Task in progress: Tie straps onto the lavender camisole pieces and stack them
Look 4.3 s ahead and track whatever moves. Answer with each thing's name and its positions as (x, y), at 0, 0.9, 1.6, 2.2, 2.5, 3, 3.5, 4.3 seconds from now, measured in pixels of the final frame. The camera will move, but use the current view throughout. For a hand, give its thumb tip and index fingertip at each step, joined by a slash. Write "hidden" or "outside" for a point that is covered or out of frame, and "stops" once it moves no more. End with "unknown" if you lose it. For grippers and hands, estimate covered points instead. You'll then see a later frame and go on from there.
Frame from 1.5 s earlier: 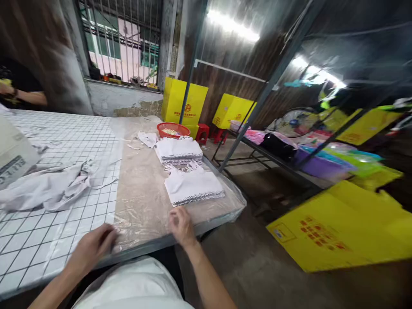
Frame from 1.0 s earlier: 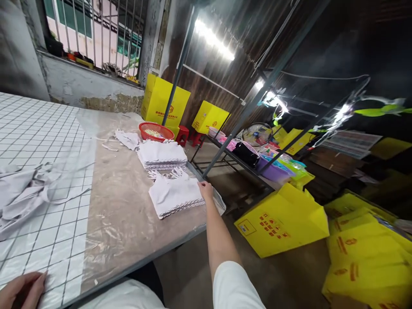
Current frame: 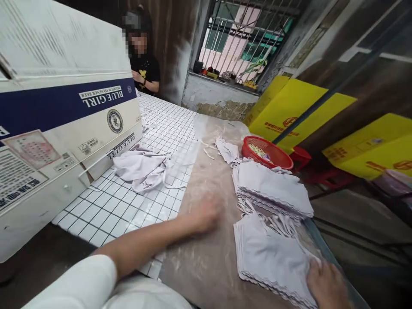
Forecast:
lavender camisole with straps: (138, 167) (175, 199) (179, 255) (195, 251) (189, 252) (187, 245) (188, 247) (189, 255)
left hand: (222, 220)/(226, 209) (146, 187)/(148, 188) (183, 214)/(180, 216) (202, 242)/(195, 238) (171, 246)/(170, 243) (177, 251)/(174, 247) (180, 248)/(180, 240) (193, 245)/(192, 248)
right hand: (318, 258)/(321, 251) (265, 211)/(261, 226) (195, 256)/(195, 249) (217, 246)/(216, 249) (211, 276)/(209, 280) (185, 244)/(186, 240) (188, 247)/(187, 254) (200, 235)/(199, 242)

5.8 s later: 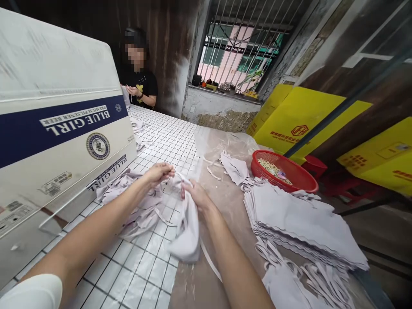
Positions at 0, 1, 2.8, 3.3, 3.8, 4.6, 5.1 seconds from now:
lavender camisole with straps: (187, 221) (179, 175) (201, 182) (201, 184) (202, 184) (179, 174) (188, 195)
left hand: (177, 170)/(173, 173) (169, 161)/(169, 161) (187, 163)/(185, 166) (187, 165)/(186, 169) (183, 166)/(184, 169) (161, 152)/(162, 154) (191, 182)/(189, 183)
right hand: (179, 190)/(180, 191) (191, 183)/(185, 179) (190, 168)/(191, 167) (193, 171)/(190, 168) (193, 172)/(189, 170) (185, 175)/(187, 168) (190, 187)/(193, 189)

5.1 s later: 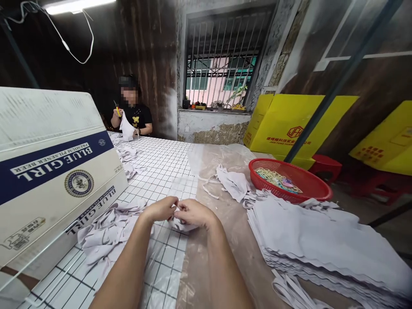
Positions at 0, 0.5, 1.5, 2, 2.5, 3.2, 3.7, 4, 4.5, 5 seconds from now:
lavender camisole with straps: (182, 224) (164, 163) (144, 167) (133, 169) (133, 169) (133, 169) (133, 169) (133, 169) hidden hidden
left hand: (178, 209)/(176, 210) (162, 131)/(162, 132) unknown
right hand: (178, 215)/(182, 217) (192, 199)/(193, 202) (123, 305)/(132, 308) outside outside outside outside outside outside outside

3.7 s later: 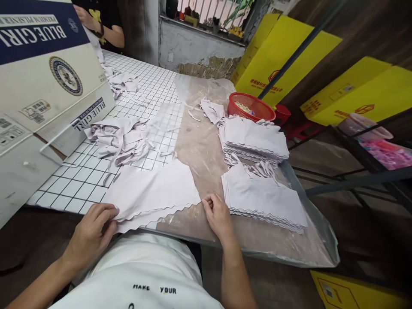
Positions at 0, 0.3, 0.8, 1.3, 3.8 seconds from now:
lavender camisole with straps: (154, 194) (154, 190) (151, 192) (188, 196) (200, 186)
left hand: (115, 217)/(120, 214) (126, 198)/(126, 202) (144, 176)/(143, 181) (176, 208)/(174, 194) (144, 153)/(139, 150)
right hand: (202, 199)/(202, 202) (172, 202)/(176, 188) (167, 191)/(163, 194) (202, 168)/(198, 166) (248, 186)/(252, 194)

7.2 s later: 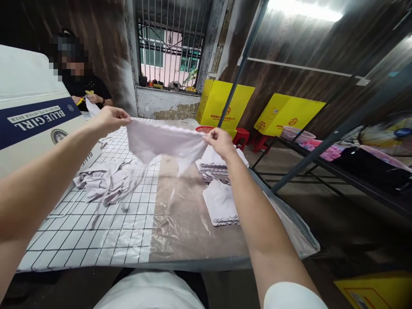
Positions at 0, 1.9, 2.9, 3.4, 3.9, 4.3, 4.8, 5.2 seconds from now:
lavender camisole with straps: (166, 144) (171, 149) (167, 222) (168, 225) (167, 224) (165, 221) (163, 222) (162, 220)
right hand: (200, 135)/(208, 137) (199, 135)/(203, 140) (195, 197)/(193, 201) (187, 182)/(187, 183) (185, 172)/(184, 171) (199, 229)/(192, 212) (189, 202)/(195, 206) (185, 222)/(187, 228)

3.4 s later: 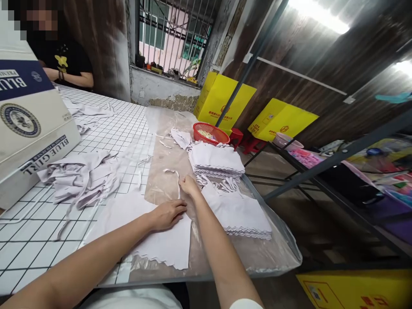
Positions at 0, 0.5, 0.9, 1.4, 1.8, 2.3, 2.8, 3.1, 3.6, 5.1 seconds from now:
lavender camisole with straps: (154, 232) (153, 232) (152, 232) (149, 231) (148, 230) (148, 230) (150, 233) (147, 234) (144, 234) (143, 234)
left hand: (182, 215)/(189, 213) (182, 215)/(189, 213) (182, 215)/(186, 215) (181, 212)/(187, 213) (176, 210)/(190, 202) (176, 209)/(192, 203) (173, 205)/(175, 207) (164, 220)/(164, 216) (163, 220)/(163, 220) (167, 218)/(160, 221)
right hand: (179, 183)/(179, 184) (178, 172)/(178, 171) (191, 247)/(184, 224) (180, 209)/(186, 214) (175, 237)/(176, 241) (187, 225)/(182, 227) (179, 208)/(178, 208) (176, 210)/(175, 209) (167, 213)/(166, 214) (166, 212)/(165, 214)

